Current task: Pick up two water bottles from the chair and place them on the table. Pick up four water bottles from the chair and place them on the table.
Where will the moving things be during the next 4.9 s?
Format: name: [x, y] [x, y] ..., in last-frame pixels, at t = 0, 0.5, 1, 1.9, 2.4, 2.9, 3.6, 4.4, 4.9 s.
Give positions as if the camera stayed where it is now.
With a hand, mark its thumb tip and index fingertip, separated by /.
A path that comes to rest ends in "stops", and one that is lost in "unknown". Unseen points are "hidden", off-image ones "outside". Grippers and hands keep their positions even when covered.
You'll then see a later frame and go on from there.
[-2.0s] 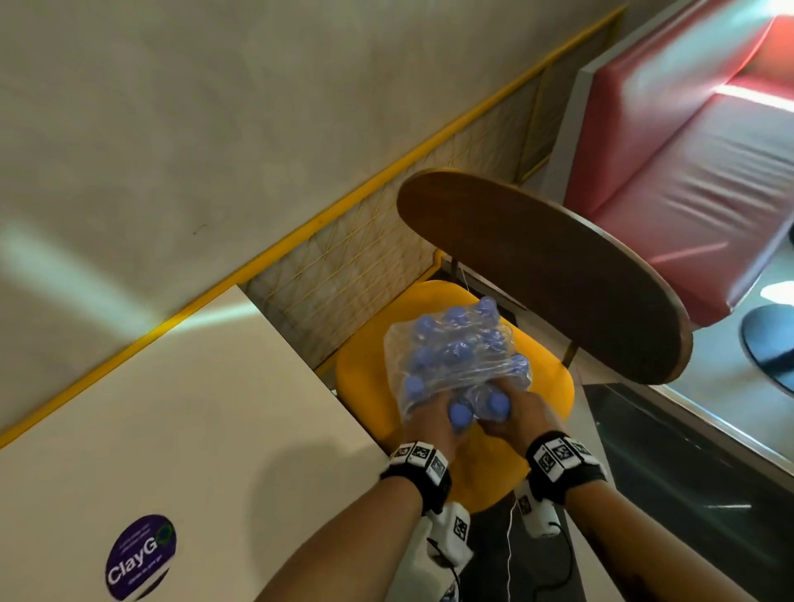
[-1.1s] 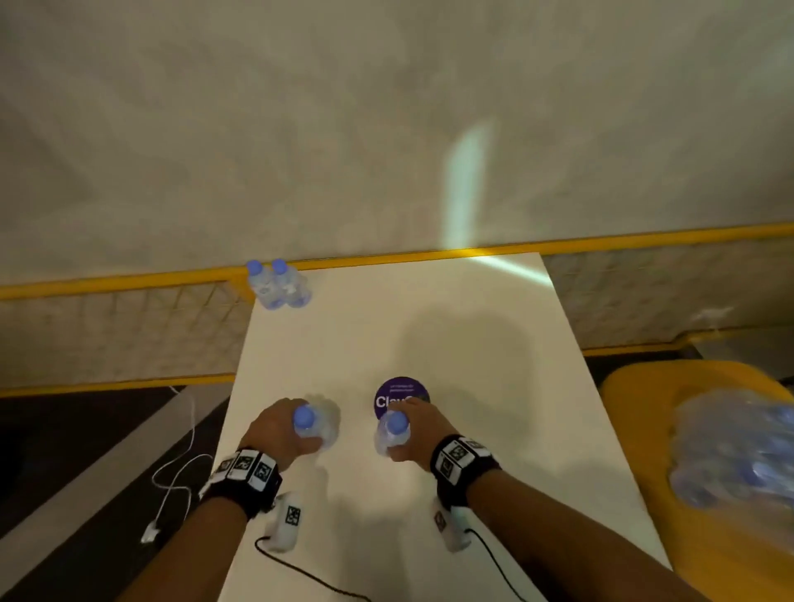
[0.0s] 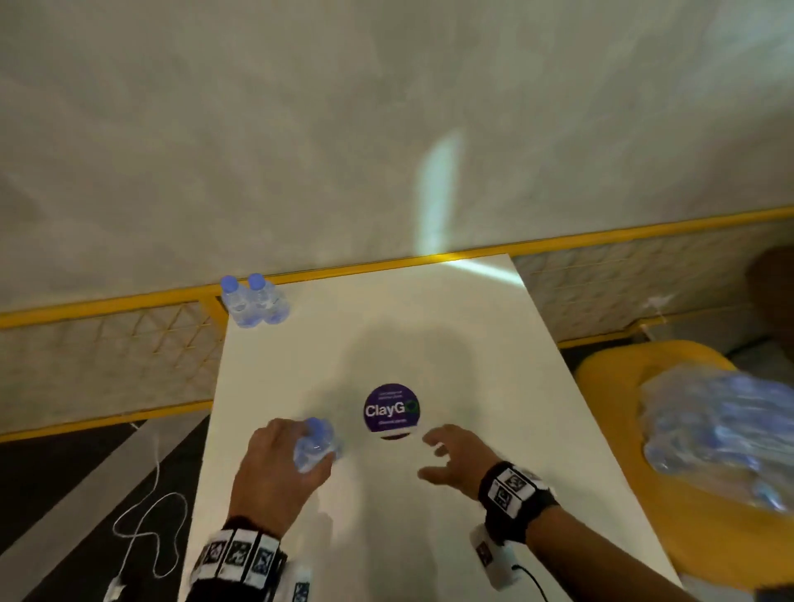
small water bottle with blue cap: hidden hidden [719, 445] [677, 456] [366, 494] [275, 501] [268, 486] hidden hidden
small water bottle with blue cap: hidden outside outside [752, 520] [467, 486] [330, 481] [321, 481] hidden hidden
left hand: [333, 461]/[316, 440] [665, 496]/[650, 477] [744, 497]/[715, 472] [676, 483]/[654, 469] [382, 523]/[363, 487] [301, 520]/[279, 494] [301, 503]/[278, 474] [688, 523]/[670, 493] [756, 443]/[738, 444]
right hand: [417, 475]/[425, 440] outside outside [728, 541]/[733, 509] [465, 517]/[455, 474] [326, 511]/[331, 475] [317, 520]/[338, 468] [760, 511]/[775, 498] [744, 449]/[750, 461]

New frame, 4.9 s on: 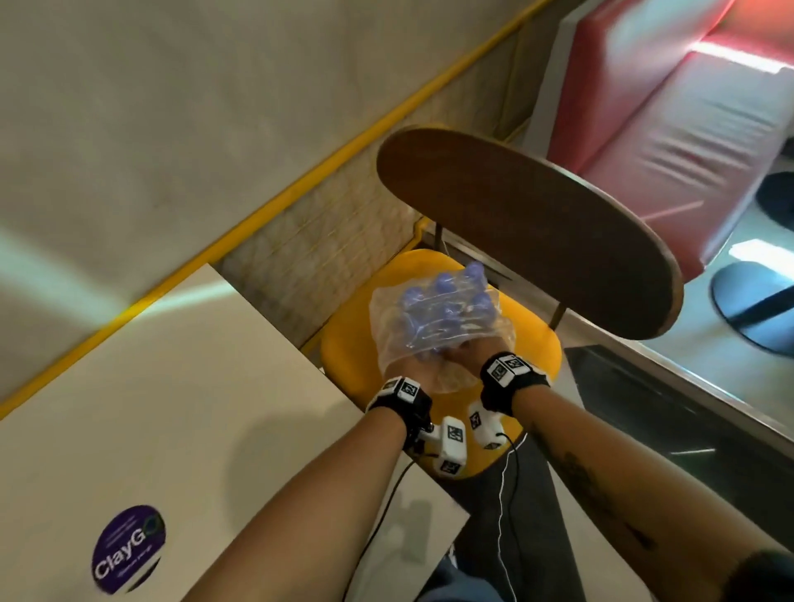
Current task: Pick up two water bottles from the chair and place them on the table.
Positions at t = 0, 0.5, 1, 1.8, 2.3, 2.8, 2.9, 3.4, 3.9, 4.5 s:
small water bottle with blue cap: hidden [411, 398] [106, 582] outside outside outside stops
small water bottle with blue cap: hidden [455, 376] [214, 584] outside outside outside stops
small water bottle with blue cap: hidden hidden hidden hidden hidden hidden hidden hidden [418, 311] [270, 477]
small water bottle with blue cap: hidden hidden hidden hidden hidden hidden hidden hidden [467, 314] [374, 476]
left hand: [435, 346]/[433, 349] [432, 411]/[419, 385] outside outside outside [204, 566]/[218, 524] [293, 520]/[303, 486] [457, 370]/[454, 383] [425, 379]/[417, 360] [283, 507]/[276, 463]
right hand: [439, 349]/[459, 347] [444, 402]/[450, 365] outside/[203, 566] outside outside [343, 470]/[357, 447] [396, 432]/[414, 405] [470, 356]/[478, 335] [459, 330]/[470, 324] [362, 503]/[375, 471]

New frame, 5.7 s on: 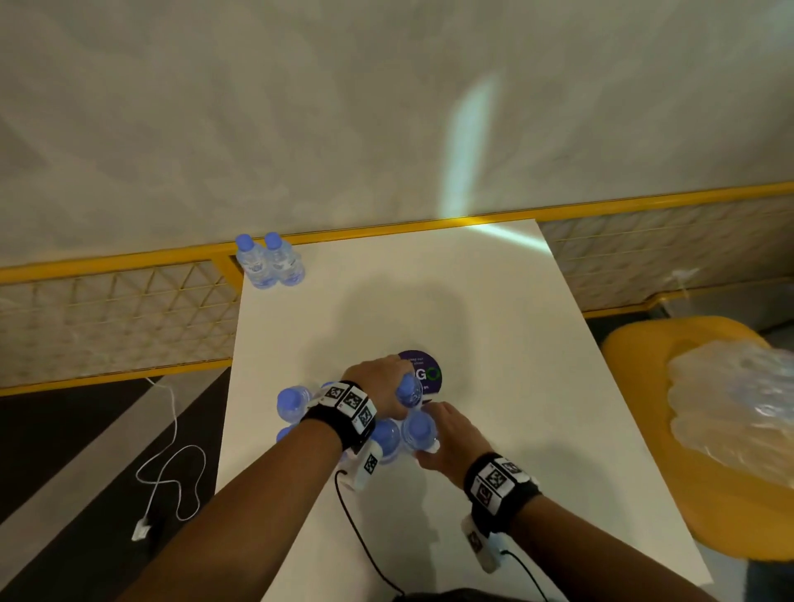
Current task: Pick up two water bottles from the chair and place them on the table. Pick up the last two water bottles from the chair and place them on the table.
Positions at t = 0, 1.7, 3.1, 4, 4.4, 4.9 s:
small water bottle with blue cap: hidden hidden outside [470, 379] [449, 392] [452, 397]
small water bottle with blue cap: hidden hidden outside [523, 454] [458, 434] [460, 436]
left hand: [406, 415]/[410, 387] [750, 411]/[722, 395] outside [476, 404]/[472, 371] [448, 408]/[455, 378] [446, 413]/[456, 380]
right hand: [416, 453]/[418, 422] outside outside [524, 482]/[523, 447] [456, 459]/[459, 430] [447, 454]/[454, 428]

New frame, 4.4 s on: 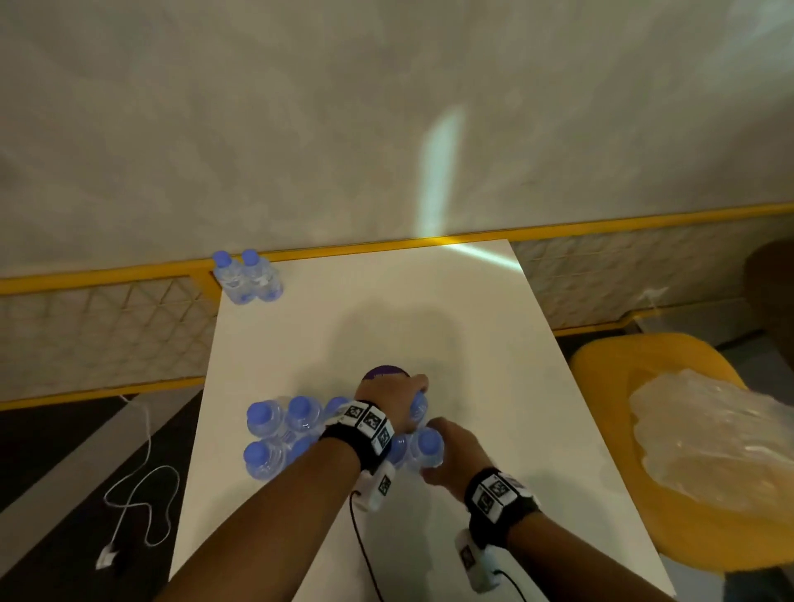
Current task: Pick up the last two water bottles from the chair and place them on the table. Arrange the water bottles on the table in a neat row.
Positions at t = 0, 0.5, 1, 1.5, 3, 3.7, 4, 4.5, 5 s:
small water bottle with blue cap: [267, 418] [267, 418] [267, 418] [260, 420] [249, 296] stops
small water bottle with blue cap: [305, 415] [305, 415] [305, 415] [305, 415] [305, 415] [305, 415] [303, 416] [300, 389] [292, 272]
small water bottle with blue cap: [264, 458] [264, 458] [264, 458] [272, 461] [231, 302] [222, 294] stops
small water bottle with blue cap: [301, 449] [301, 449] [301, 449] [301, 449] [301, 449] [301, 449] [294, 453] [301, 437] [284, 315]
left hand: [415, 422]/[423, 392] [414, 426]/[424, 394] [390, 412]/[390, 372] [265, 459]/[269, 437] [211, 289]/[223, 272] [249, 347]/[252, 328] [300, 427]/[312, 400] [290, 381]/[296, 369] [288, 268]/[287, 258]
right hand: [422, 473]/[426, 444] [413, 468]/[421, 442] [426, 467]/[446, 400] [257, 421]/[252, 414] [242, 267]/[236, 260] [263, 370]/[266, 355] [296, 460]/[291, 445] [304, 438]/[301, 430] [284, 310]/[289, 301]

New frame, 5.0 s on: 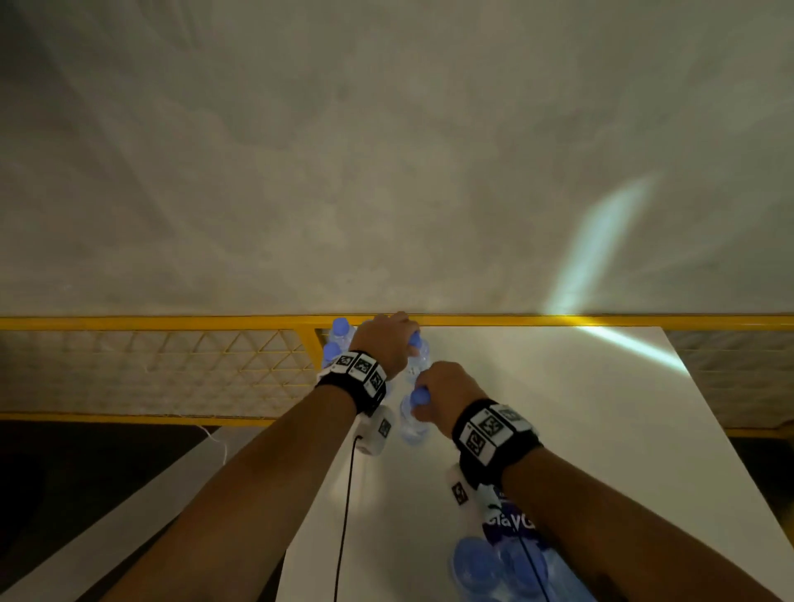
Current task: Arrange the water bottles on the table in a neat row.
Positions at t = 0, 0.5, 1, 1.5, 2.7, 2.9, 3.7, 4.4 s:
small water bottle with blue cap: [418, 354] [407, 334] stops
small water bottle with blue cap: [416, 415] [409, 382] [405, 375] [399, 365] stops
small water bottle with blue cap: [476, 565] [476, 565] [476, 565] [476, 565] [459, 374] [450, 346] [437, 331] [441, 335]
small water bottle with blue cap: outside outside outside outside [460, 446] [457, 405] [438, 375] [443, 375]
left hand: [414, 349]/[412, 336] [395, 337]/[401, 324] [392, 332]/[402, 315] [465, 459]/[466, 438] [469, 363]/[442, 361] [454, 336]/[438, 333] [438, 330]/[429, 327] [542, 563]/[538, 533]
right hand: [415, 408]/[419, 395] [408, 360]/[409, 350] [404, 357]/[406, 343] [470, 559]/[464, 525] [461, 439]/[485, 439] [452, 401]/[465, 392] [438, 360]/[441, 348] [535, 576]/[527, 552]

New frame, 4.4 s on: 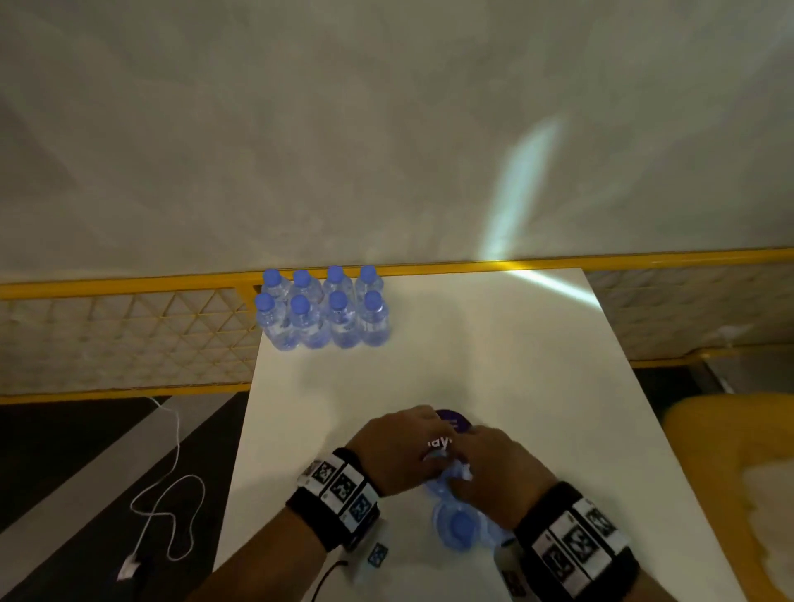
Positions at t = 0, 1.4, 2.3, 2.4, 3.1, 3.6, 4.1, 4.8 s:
small water bottle with blue cap: [444, 474] [405, 294] [401, 276] [401, 274] [405, 278] [405, 278] hidden hidden
small water bottle with blue cap: [458, 524] [424, 354] [398, 315] [398, 312] [410, 316] [410, 316] hidden hidden
small water bottle with blue cap: [487, 476] [487, 476] [487, 476] [487, 476] [491, 473] [483, 425] [436, 281] [430, 284]
small water bottle with blue cap: [507, 528] [507, 528] hidden hidden [507, 528] [497, 534] [494, 473] [437, 314]
left hand: [453, 467]/[454, 445] [402, 285]/[405, 275] [393, 286]/[399, 281] [393, 285]/[400, 279] [503, 487]/[503, 461] [487, 410]/[483, 398] [436, 268]/[434, 262] [428, 276]/[430, 267]
right hand: [445, 477]/[442, 460] [424, 349]/[432, 339] [404, 296]/[402, 291] [403, 295]/[402, 291] [506, 537]/[502, 508] [521, 549]/[513, 541] [502, 478]/[498, 464] [440, 299]/[443, 298]

